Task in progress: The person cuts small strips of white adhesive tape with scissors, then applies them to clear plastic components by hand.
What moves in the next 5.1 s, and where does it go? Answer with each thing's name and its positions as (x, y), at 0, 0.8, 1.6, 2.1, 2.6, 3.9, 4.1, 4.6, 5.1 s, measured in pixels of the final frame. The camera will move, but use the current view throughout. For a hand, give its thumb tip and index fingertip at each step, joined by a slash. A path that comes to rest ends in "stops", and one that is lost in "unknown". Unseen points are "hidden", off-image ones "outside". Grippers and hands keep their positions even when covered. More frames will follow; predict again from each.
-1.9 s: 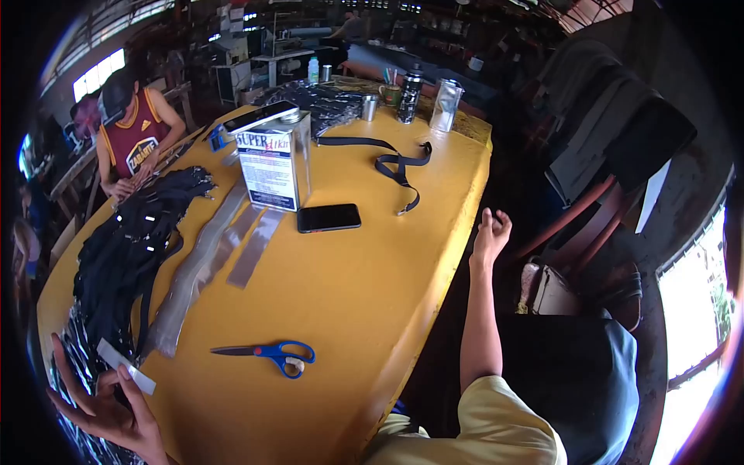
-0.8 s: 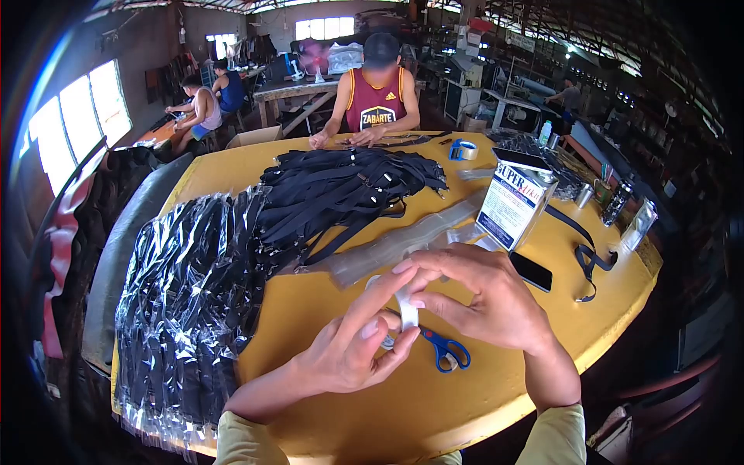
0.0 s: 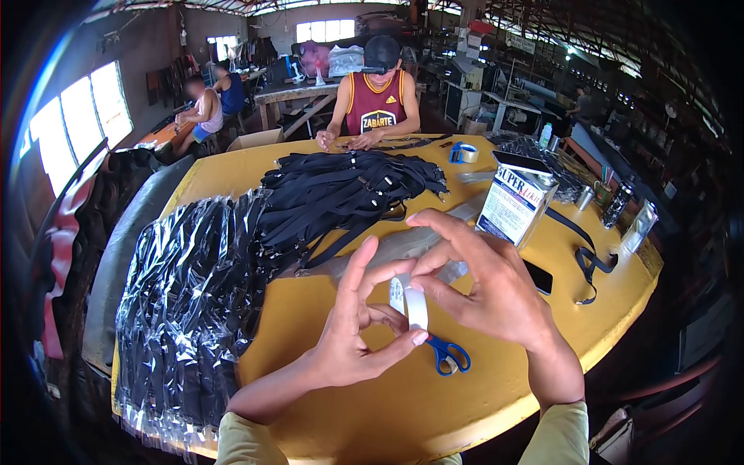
roll of clear-white adhesive tape: (408, 305) (398, 299) (407, 321) (403, 326) (397, 318) (404, 328) (404, 328) (404, 337) (398, 336)
blue-handled scissors: (437, 345) (437, 345) (437, 345) (434, 345) (449, 349) (498, 308) (498, 307) (496, 306) (453, 338)
small cut piece of clear tape: hidden hidden hidden hidden hidden hidden hidden (406, 273) (390, 254)
left hand: (413, 332)/(363, 236) (406, 311)/(372, 234) (415, 331)/(377, 239) (407, 327)/(416, 290) (400, 322)/(408, 275) (405, 333)/(378, 239) (404, 334)/(376, 240) (404, 332)/(377, 239) (400, 329)/(362, 236)
right hand: (426, 283)/(418, 214) (432, 295)/(412, 236) (445, 257)/(446, 176) (450, 360)/(451, 348) (467, 364)/(460, 343) (527, 344)/(514, 300) (528, 340)/(514, 298) (526, 335)/(512, 297) (476, 352)/(472, 341)

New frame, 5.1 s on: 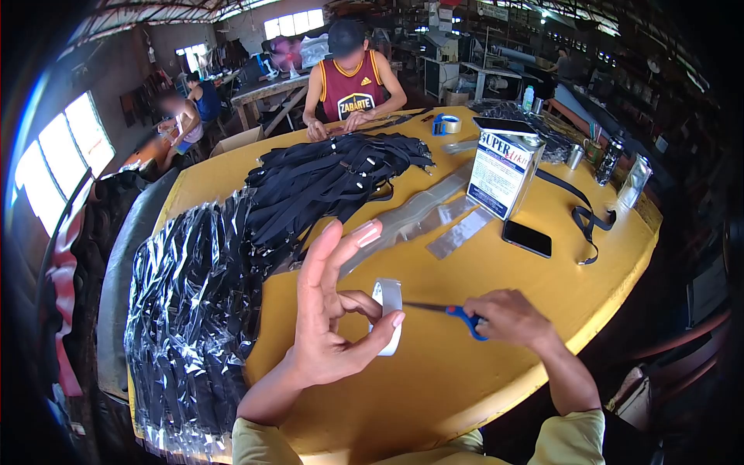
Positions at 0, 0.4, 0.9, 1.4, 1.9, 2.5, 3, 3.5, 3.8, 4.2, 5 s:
roll of clear-white adhesive tape: (387, 319) (402, 312) (408, 304) (391, 281) (372, 265) (390, 265) (386, 267) (382, 267) (381, 267) (365, 263) (398, 296)
blue-handled scissors: (456, 312) (437, 325) stops
small cut piece of clear tape: (367, 234) (398, 252) (415, 265) (521, 286) (604, 320) (607, 301) (605, 300) (605, 302) hidden hidden hidden
left hand: (391, 310)/(332, 218) (409, 325)/(364, 241) (409, 313)/(387, 258) (375, 278)/(299, 227) (364, 251)/(268, 197) (390, 248)/(296, 186) (388, 250)/(287, 191) (383, 246)/(278, 188) (378, 248)/(275, 188) (360, 246)/(246, 189) (395, 313)/(305, 261)
right hand: (480, 325)/(474, 313) (446, 308)/(435, 275) (426, 274)/(436, 228) (526, 286)/(545, 259) (609, 319)/(615, 320) (611, 301)/(617, 305) (609, 300)/(615, 304) (609, 302)/(612, 312) (611, 304)/(612, 311) (623, 310)/(625, 315) (457, 289)/(459, 250)

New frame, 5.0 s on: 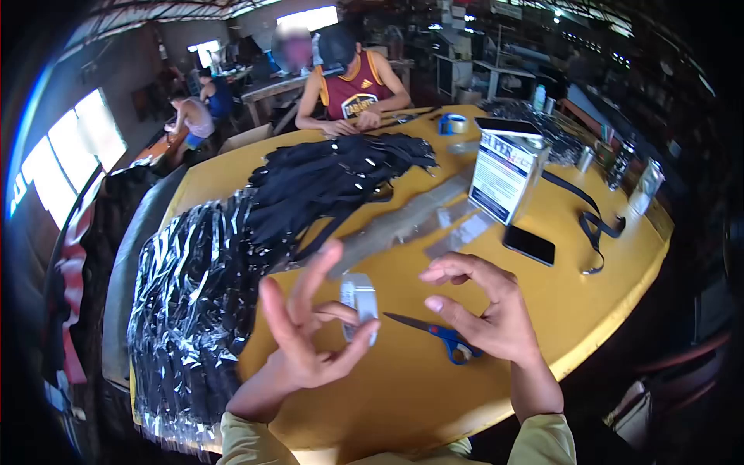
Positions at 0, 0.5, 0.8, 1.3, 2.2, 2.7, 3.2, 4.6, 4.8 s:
roll of clear-white adhesive tape: (359, 309) (385, 323) (400, 319) (389, 303) (370, 313) (377, 318) (364, 309) (365, 315) (362, 315)
blue-handled scissors: (439, 332) (439, 332) (439, 332) (439, 332) (439, 332) (439, 332) (440, 332) (480, 280) (480, 280)
left hand: (365, 324)/(254, 275) (367, 328)/(281, 286) (399, 334)/(336, 238) (393, 327)/(336, 235) (384, 317)/(350, 238) (382, 315)/(340, 232) (368, 306)/(313, 225) (367, 318)/(305, 229) (367, 319)/(302, 227)
right hand: (432, 303)/(435, 263) (389, 309)/(381, 272) (406, 309)/(396, 266) (414, 310)/(395, 265) (403, 275)/(390, 210) (433, 264)/(449, 202) (461, 351)/(455, 326) (513, 305)/(486, 269) (514, 302)/(486, 268)

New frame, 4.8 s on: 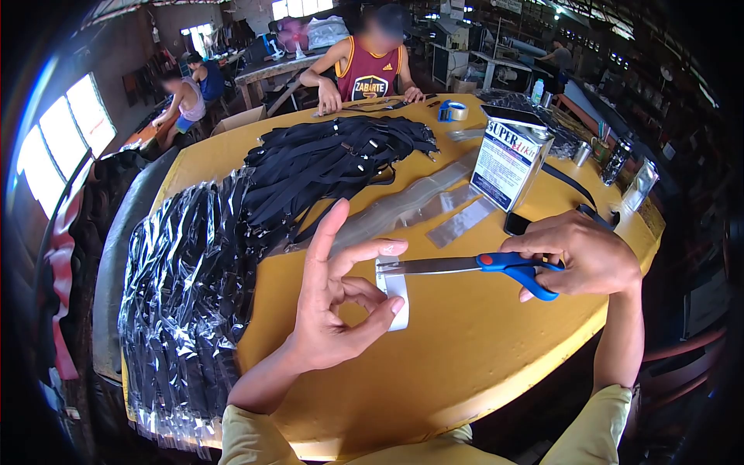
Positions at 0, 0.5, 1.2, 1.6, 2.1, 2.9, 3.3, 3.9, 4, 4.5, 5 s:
roll of clear-white adhesive tape: (393, 295) (391, 302) (381, 291) (393, 288) (396, 288) (405, 270) (372, 256) (360, 252) (361, 253) (361, 253) (355, 257)
blue-handled scissors: (491, 263) (487, 260) (441, 306) (409, 304) stops
small cut piece of clear tape: hidden (382, 239) (371, 221) (392, 240) (404, 244) (556, 289) (603, 315) (602, 306) stops
left hand: (393, 299)/(331, 200) (388, 296)/(327, 197) (392, 303)/(340, 215) (400, 302)/(371, 242) (400, 304)/(384, 251) (375, 267)/(335, 227) (361, 248)/(242, 194) (360, 241)/(215, 179) (355, 239)/(225, 180) (354, 243)/(219, 180) (330, 237)/(210, 186)
right hand: (534, 282)/(507, 249) (531, 277)/(503, 245) (464, 322)/(461, 311) (425, 249)/(426, 213) (413, 254)/(430, 213) (562, 293)/(586, 268) (608, 315)/(616, 316) (607, 307)/(615, 307) (605, 308)/(614, 307) (605, 307)/(611, 310) (605, 309)/(608, 317)

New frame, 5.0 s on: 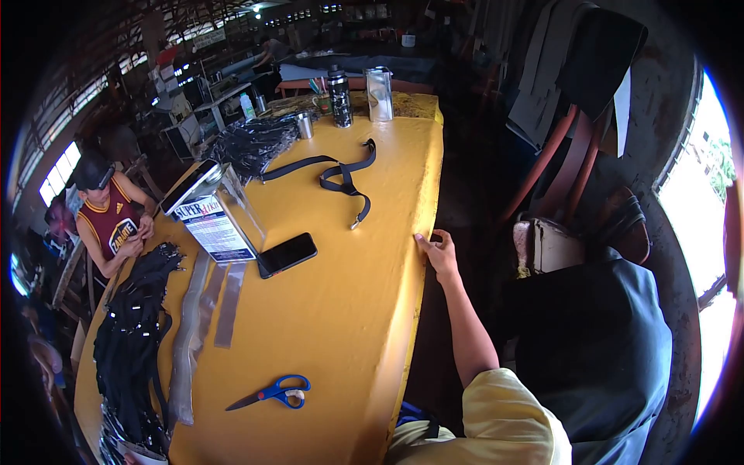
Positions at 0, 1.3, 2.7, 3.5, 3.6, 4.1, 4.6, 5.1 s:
roll of clear-white adhesive tape: (143, 455) outside (188, 457) outside stops
blue-handled scissors: (271, 393) (271, 393) (271, 393) (290, 372) (291, 372) (287, 361) (252, 341) (247, 352)
right hand: (418, 234)/(432, 232) (175, 454)/(141, 445) (155, 420)/(101, 377) (287, 405)/(277, 387) (290, 401)/(276, 387) (281, 389)/(255, 377) (240, 409)/(200, 379) (234, 411)/(193, 392)

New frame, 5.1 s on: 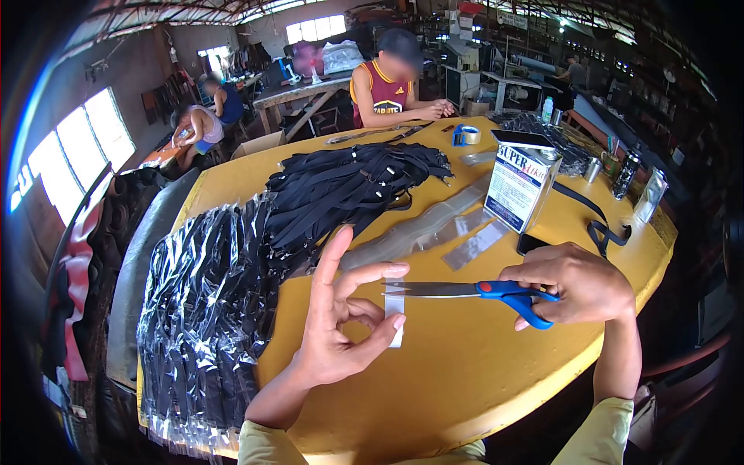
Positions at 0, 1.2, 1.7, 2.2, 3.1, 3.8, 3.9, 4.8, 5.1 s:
roll of clear-white adhesive tape: (394, 316) (386, 318) (387, 319) (397, 310) (405, 295) (395, 283) stops
blue-handled scissors: (491, 289) (479, 289) (475, 280) (456, 325) (440, 326) stops
small cut piece of clear tape: hidden (372, 242) (367, 234) (393, 251) (473, 291) (611, 333) (614, 329) stops
left hand: (394, 315)/(338, 226) (387, 310)/(327, 219) (389, 314)/(318, 217) (406, 317)/(354, 241) (406, 303)/(383, 245) (396, 271)/(311, 203) (399, 266)/(312, 200) (400, 262)/(308, 198) (401, 261)/(300, 199)
right hand: (522, 323)/(504, 284) (517, 317)/(497, 280) (491, 321)/(481, 276) (481, 342)/(470, 323) (482, 292)/(504, 262) (615, 334)/(620, 337) (618, 329)/(623, 333) (614, 323)/(618, 327) (612, 326)/(617, 330)

